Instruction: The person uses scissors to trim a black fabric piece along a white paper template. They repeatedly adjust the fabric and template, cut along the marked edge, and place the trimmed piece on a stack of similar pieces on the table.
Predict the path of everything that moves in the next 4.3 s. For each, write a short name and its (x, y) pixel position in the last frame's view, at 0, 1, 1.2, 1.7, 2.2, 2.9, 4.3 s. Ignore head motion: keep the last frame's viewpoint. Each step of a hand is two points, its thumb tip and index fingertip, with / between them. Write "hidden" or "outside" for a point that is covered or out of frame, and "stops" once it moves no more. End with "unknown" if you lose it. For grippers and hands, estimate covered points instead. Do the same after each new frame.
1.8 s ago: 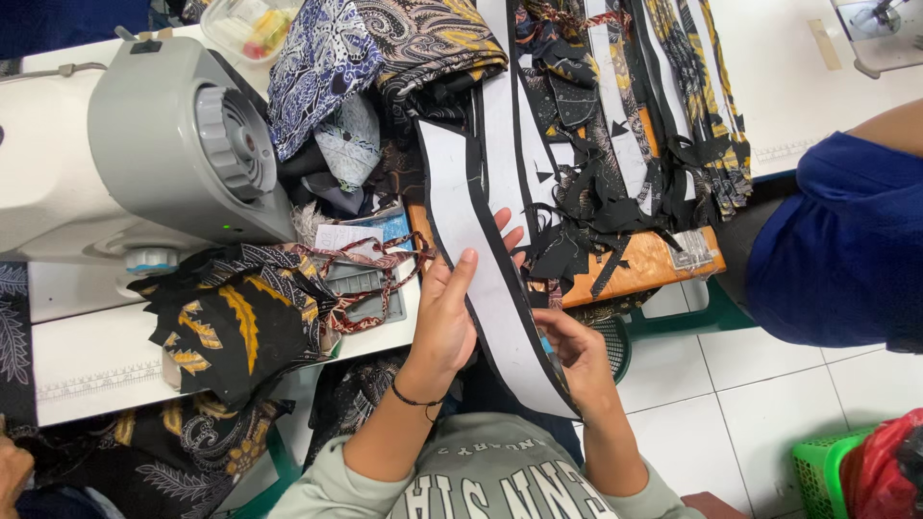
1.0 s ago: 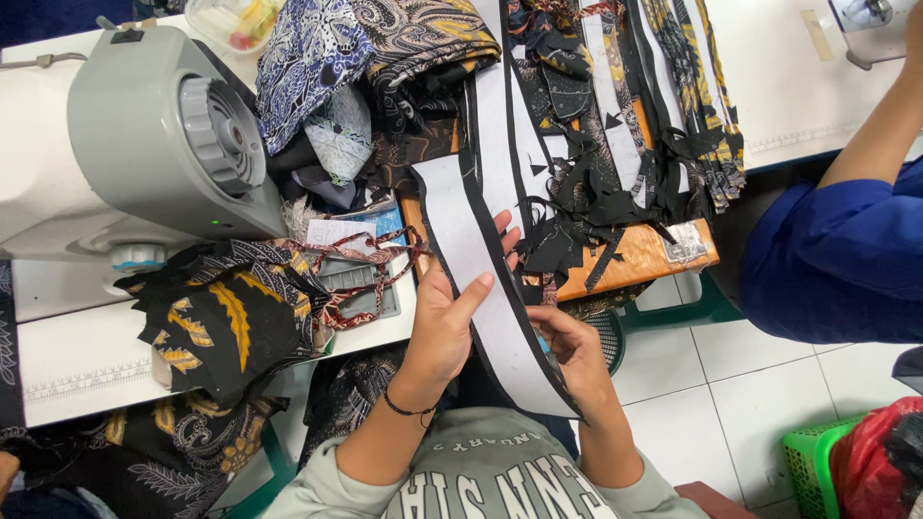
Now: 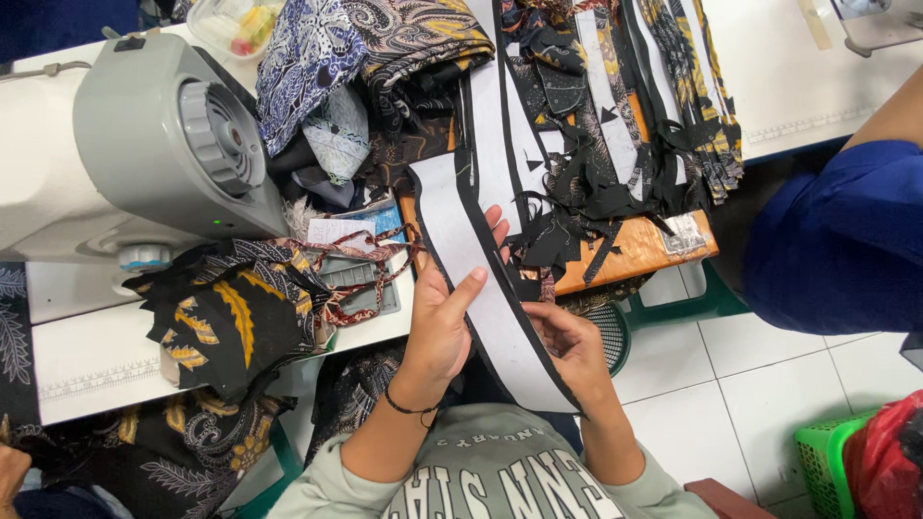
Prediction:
left hand: (485, 264)/(481, 216) (484, 261)/(487, 218) (467, 237)/(484, 205) (473, 251)/(494, 221) (472, 257)/(492, 226) (472, 259)/(492, 225) (470, 249)/(486, 216)

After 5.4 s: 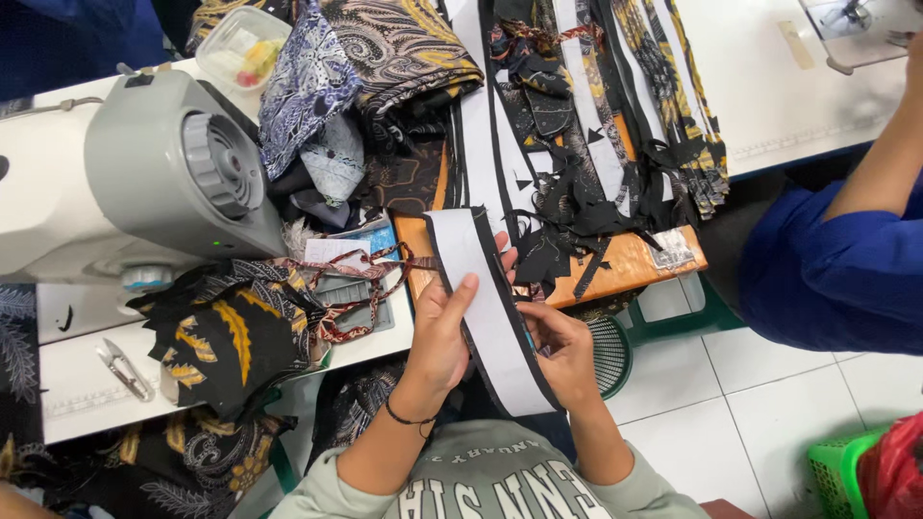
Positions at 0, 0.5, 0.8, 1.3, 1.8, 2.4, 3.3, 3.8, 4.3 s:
black fabric piece with white template: (487, 314) (481, 302) (480, 296) (481, 307) (477, 303) (472, 298) (471, 301) (474, 286) (473, 294)
left hand: (475, 272)/(488, 239) (460, 258)/(479, 226) (466, 266)/(484, 235) (467, 277)/(488, 245) (452, 260)/(472, 227) (462, 270)/(477, 240) (470, 281)/(487, 255) (469, 252)/(487, 227) (468, 269)/(487, 243)

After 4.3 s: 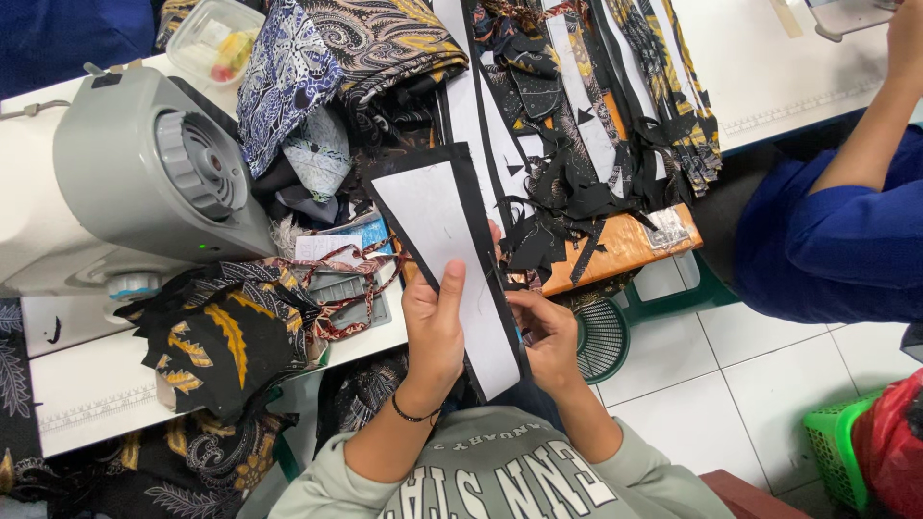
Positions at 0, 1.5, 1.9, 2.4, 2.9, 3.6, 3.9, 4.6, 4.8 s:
black fabric piece with white template: (464, 285) (468, 289) (464, 294) (464, 298) (468, 297) (472, 299) (476, 300) stops
left hand: (459, 260)/(477, 232) (472, 276)/(483, 249) (451, 255)/(455, 245) (450, 266)/(453, 245) (457, 270)/(464, 256) (464, 277)/(469, 268) (467, 277)/(471, 260) (468, 263)/(480, 251) (468, 265)/(480, 253)
right hand: (494, 335)/(501, 297) (493, 328)/(501, 293) (488, 331)/(496, 294) (487, 330)/(495, 294) (490, 325)/(500, 289) (493, 316)/(503, 285) stops

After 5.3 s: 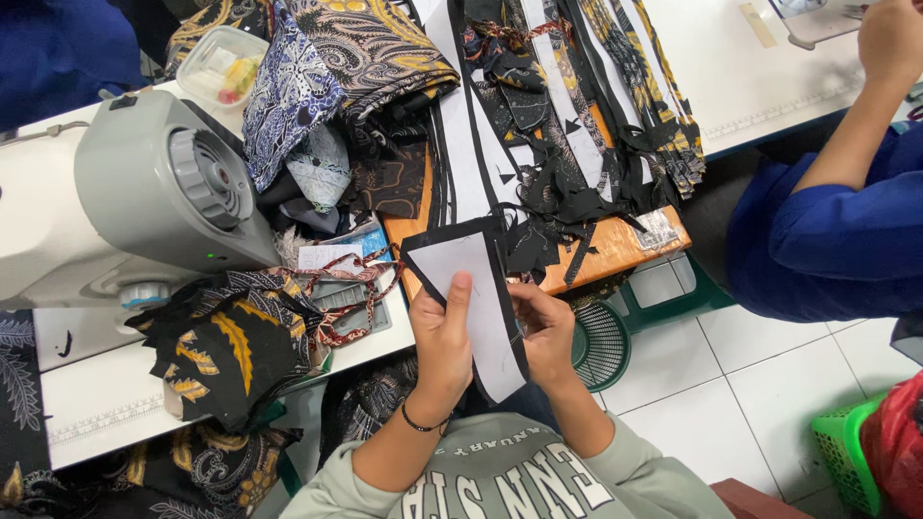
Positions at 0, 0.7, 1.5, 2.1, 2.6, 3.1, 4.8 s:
black fabric piece with white template: (477, 311) (479, 314) (481, 314) (487, 312) (456, 309) (455, 316) (446, 122)
blue-handled scissors: (518, 323) (518, 321) (518, 315) (519, 316) (583, 223) (572, 225) (537, 213)
left hand: (463, 278)/(472, 264) (465, 286)/(478, 282) (468, 292)/(477, 286) (471, 294)/(481, 280) (443, 279)/(464, 248) (450, 288)/(457, 244) (442, 170)/(444, 160)
right hand: (490, 324)/(500, 291) (490, 320)/(500, 288) (491, 315)/(501, 284) (498, 315)/(508, 286) (560, 229)/(583, 202) (547, 240)/(565, 206) (483, 107)/(482, 58)

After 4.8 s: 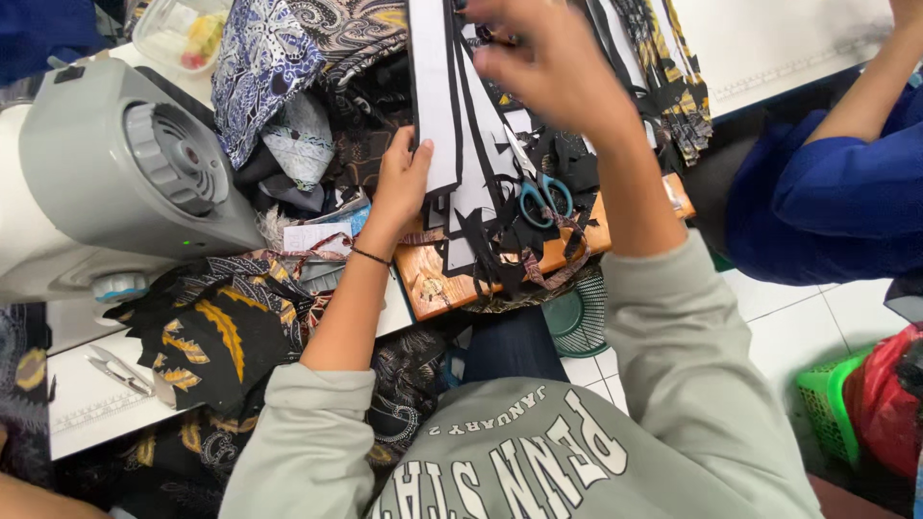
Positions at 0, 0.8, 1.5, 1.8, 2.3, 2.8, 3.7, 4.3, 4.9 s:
black fabric piece with white template: (434, 79) (436, 51) stops
blue-handled scissors: (535, 185) (535, 185) (535, 185) (535, 185) (534, 184) (517, 195) (514, 200) (563, 191) (572, 182)
pink patterned fabric strip: (548, 274) (504, 277) (471, 242) (518, 241) stops
bunch of black fabric scraps: (512, 245) (563, 279) (616, 328) (593, 287) (588, 300) hidden hidden hidden hidden
clump of black fabric offcuts: (573, 163) (573, 163) (573, 163) (573, 163) (573, 163) (581, 165) (626, 255) (615, 286) (600, 313)
left hand: (433, 136)/(435, 124) (467, 252)/(473, 228) (360, 182)/(370, 175) (348, 188)/(360, 138) (509, 205)/(544, 182) (498, 198)/(508, 183) (496, 201)/(499, 178) (524, 192)/(559, 181) (521, 197)/(553, 176)
right hand: (476, 61)/(473, 3) (562, 256)/(572, 261) (609, 295)/(616, 301) (591, 270)/(607, 265) (596, 205)/(601, 191) (515, 154)/(520, 100) (597, 243)/(610, 257) (598, 278)/(606, 278) (608, 138)/(610, 125)

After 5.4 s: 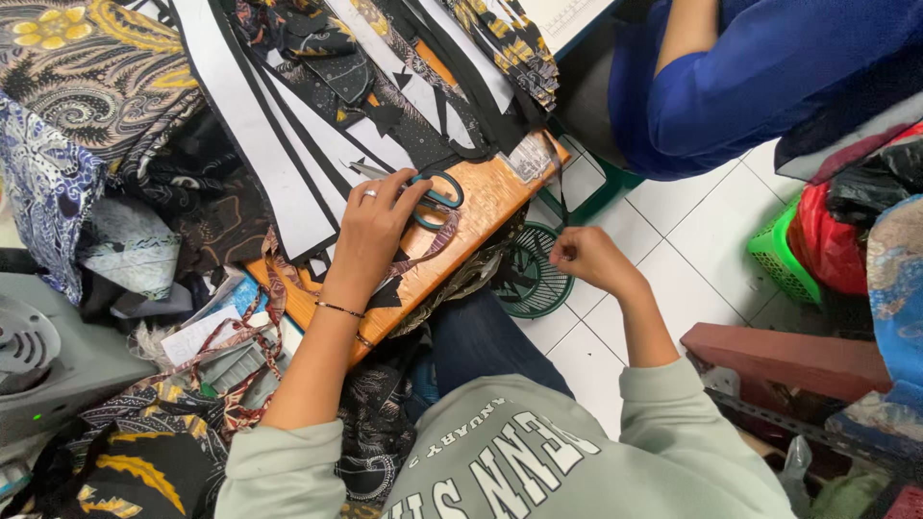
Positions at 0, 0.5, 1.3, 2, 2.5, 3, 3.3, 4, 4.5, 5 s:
thin black fabric scrap: (561, 202) (527, 253) hidden hidden hidden hidden hidden hidden hidden hidden
stack of yellow-patterned fabric pieces: (505, 43) (505, 43) (505, 43) (505, 43) outside outside outside (467, 22) stops
wide black fabric piece with white template: hidden hidden hidden hidden hidden (442, 18) (440, 12) (463, 141) (449, 93) (409, 82)
left hand: (400, 210)/(424, 180) (397, 211)/(423, 181) (401, 214)/(426, 186) (401, 223)/(427, 185) (452, 147)/(459, 115) (484, 76)/(448, 67) (509, 66)/(496, 74) (476, 244)/(487, 224) (494, 240)/(483, 211) (448, 298)/(450, 269)
right hand: (556, 264)/(555, 259) (525, 248)/(524, 236) (570, 223)/(578, 221) (554, 250)/(561, 247) (488, 76)/(506, 23) (509, 34)/(513, 27) (505, 44)/(507, 25) (475, 95)/(452, 99) outside (442, 194)/(441, 173)

